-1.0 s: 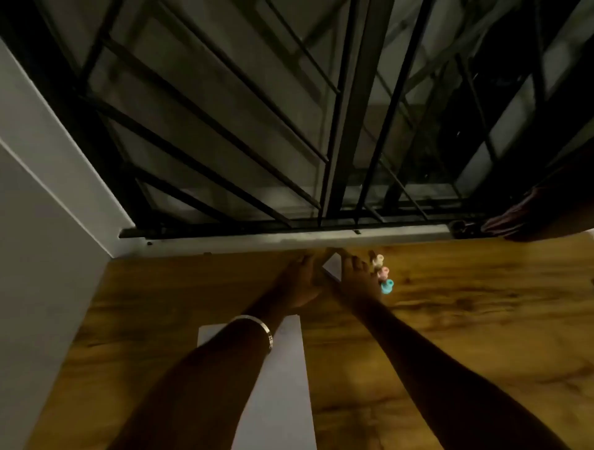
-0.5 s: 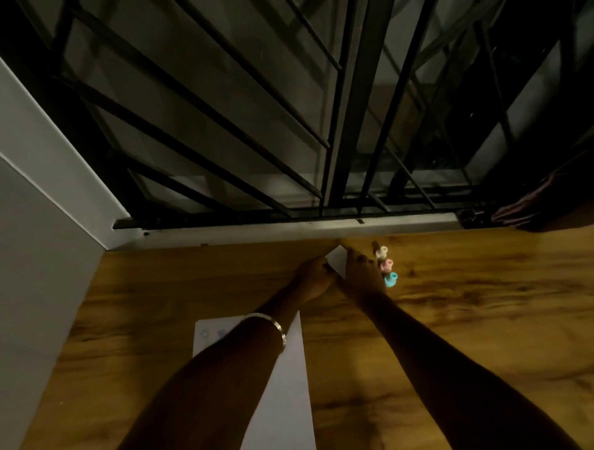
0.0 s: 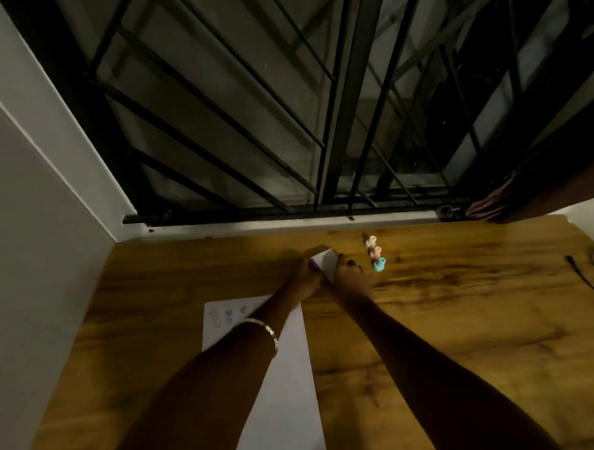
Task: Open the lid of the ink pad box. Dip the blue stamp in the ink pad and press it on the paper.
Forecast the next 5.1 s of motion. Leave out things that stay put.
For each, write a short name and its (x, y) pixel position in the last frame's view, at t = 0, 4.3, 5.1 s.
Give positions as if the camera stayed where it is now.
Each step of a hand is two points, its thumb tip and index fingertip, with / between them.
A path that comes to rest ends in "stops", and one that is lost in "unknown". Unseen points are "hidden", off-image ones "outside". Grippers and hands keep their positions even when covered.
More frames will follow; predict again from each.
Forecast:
ink pad box with white lid: (325, 264) (130, 445) (124, 443)
left hand: (326, 268)/(328, 267) outside (242, 364)/(235, 332)
right hand: (319, 277)/(338, 258) outside/(166, 433) (276, 360)/(291, 329)

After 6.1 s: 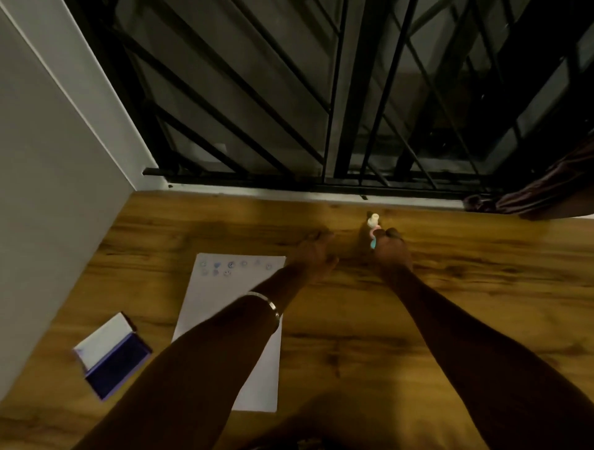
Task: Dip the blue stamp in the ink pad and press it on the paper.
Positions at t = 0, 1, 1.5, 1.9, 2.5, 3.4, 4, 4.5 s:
blue stamp: (373, 243) (225, 286) (116, 319) (91, 375) (98, 363) (191, 306) (234, 272) (231, 268)
blue stamp cap: hidden hidden (113, 332) (50, 366) (80, 387) (154, 342) (233, 328) (225, 325)
left hand: (337, 258)/(333, 234) (222, 303)/(219, 291) (110, 340)/(116, 329) (44, 371)/(56, 356) (84, 391)/(83, 371) (164, 346)/(159, 332) (234, 340)/(232, 307) (233, 341)/(233, 308)
right hand: (377, 240)/(379, 229) (214, 286)/(224, 282) (115, 319)/(125, 311) (91, 374)/(101, 362) (98, 365)/(106, 352) (187, 306)/(195, 300) (232, 273)/(238, 268) (228, 270)/(235, 262)

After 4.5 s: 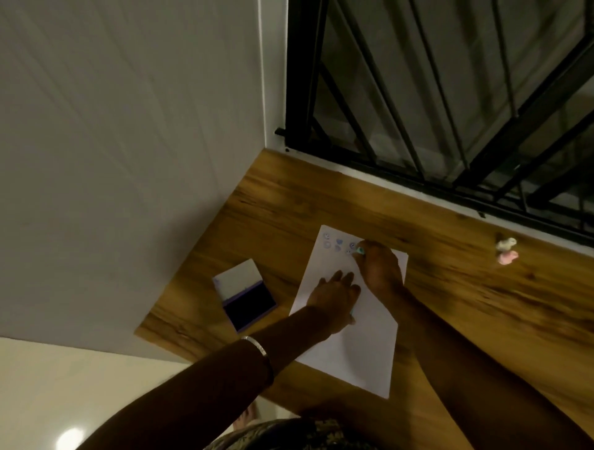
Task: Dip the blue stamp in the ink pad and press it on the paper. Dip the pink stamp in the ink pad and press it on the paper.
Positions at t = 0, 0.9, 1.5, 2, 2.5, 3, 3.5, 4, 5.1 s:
blue stamp: (359, 251) (362, 290) (361, 315) (362, 315) (369, 312) (371, 305) (373, 303) (433, 296) (514, 267)
blue stamp cap: (347, 303) (337, 294) (351, 312) (354, 312) (360, 309) (362, 304) (363, 300) hidden hidden
left hand: (351, 319)/(352, 289) (346, 301)/(340, 294) (353, 322)/(358, 316) (350, 304)/(356, 292) (358, 305)/(362, 301) (358, 303)/(362, 298) (361, 308)/(363, 295) (390, 316)/(390, 303) (430, 284)/(427, 285)
right hand: (356, 252)/(360, 246) (356, 289)/(358, 287) (356, 315)/(359, 309) (358, 319)/(359, 308) (364, 316)/(365, 304) (369, 308)/(369, 298) (366, 303)/(367, 300) (429, 294)/(432, 290) (514, 262)/(518, 266)

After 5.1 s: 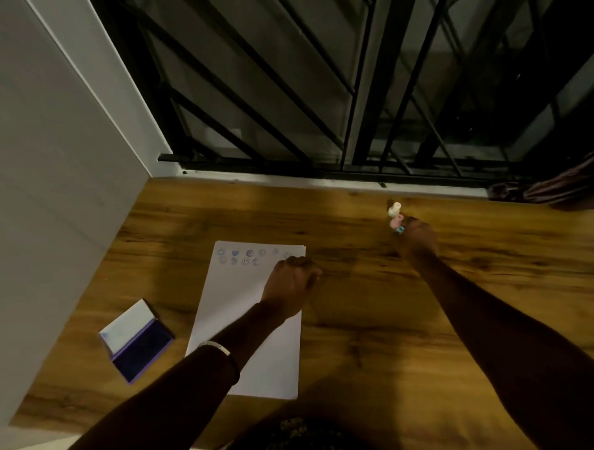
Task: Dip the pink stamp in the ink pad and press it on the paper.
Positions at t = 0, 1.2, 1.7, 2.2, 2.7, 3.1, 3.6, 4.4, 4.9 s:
pink stamp: (396, 222) (390, 213) (300, 244) (182, 283) (130, 337) (141, 344) (185, 313) (268, 255) (265, 255)
left hand: (317, 271)/(319, 272) (310, 251)/(313, 249) (256, 263)/(270, 262) (169, 293)/(165, 306) (50, 353)/(74, 354) (54, 358)/(85, 354) (104, 326)/(123, 326) (257, 337)/(252, 298) (256, 336)/(252, 298)
right hand: (396, 225)/(404, 227) (386, 211)/(391, 214) (290, 244)/(297, 249) (173, 283)/(180, 284) (123, 340)/(134, 344) (130, 345)/(146, 345) (177, 316)/(182, 319) (262, 255)/(267, 257) (260, 251)/(266, 255)

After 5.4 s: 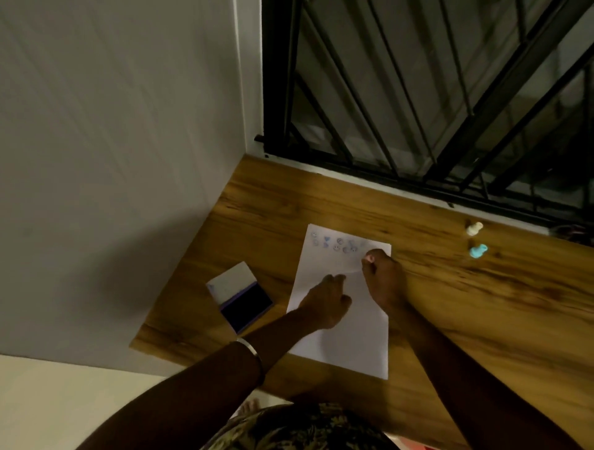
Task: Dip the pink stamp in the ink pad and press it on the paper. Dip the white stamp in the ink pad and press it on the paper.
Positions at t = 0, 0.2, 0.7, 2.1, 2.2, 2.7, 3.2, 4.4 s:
pink stamp: (369, 259) (362, 268) (350, 273) (430, 260) (441, 260) (482, 264) stops
left hand: (347, 292)/(344, 277) (334, 278)/(336, 276) (342, 267)/(347, 277) (400, 305)/(396, 279) (406, 304)/(402, 277) (437, 300)/(433, 274) (442, 298)/(438, 272) (435, 236)/(432, 228)
right hand: (368, 256)/(367, 260) (360, 267)/(360, 267) (346, 271)/(344, 276) (432, 257)/(433, 260) (443, 257)/(445, 259) (485, 262)/(488, 263) (481, 264)/(488, 263) (480, 218)/(484, 221)

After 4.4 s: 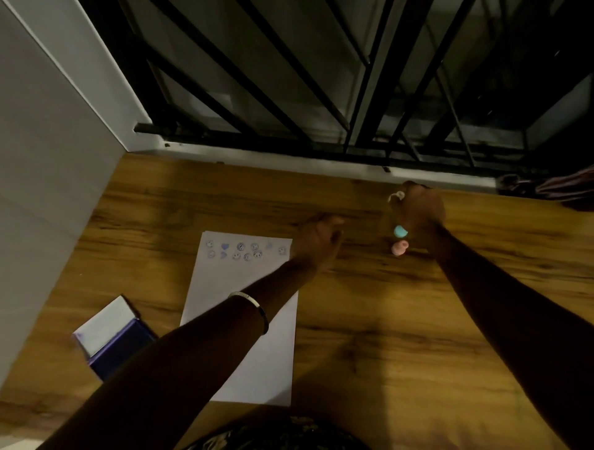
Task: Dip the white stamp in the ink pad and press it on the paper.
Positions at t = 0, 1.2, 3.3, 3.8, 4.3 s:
white stamp: (396, 196) (162, 288) (244, 272) (268, 252) (268, 253)
left hand: (342, 227)/(341, 215) (133, 301)/(148, 314) (202, 310)/(211, 299) (260, 336)/(248, 281) (260, 336)/(247, 280)
right hand: (397, 194)/(404, 195) (148, 301)/(156, 294) (234, 278)/(239, 275) (261, 257)/(265, 253) (261, 254)/(265, 249)

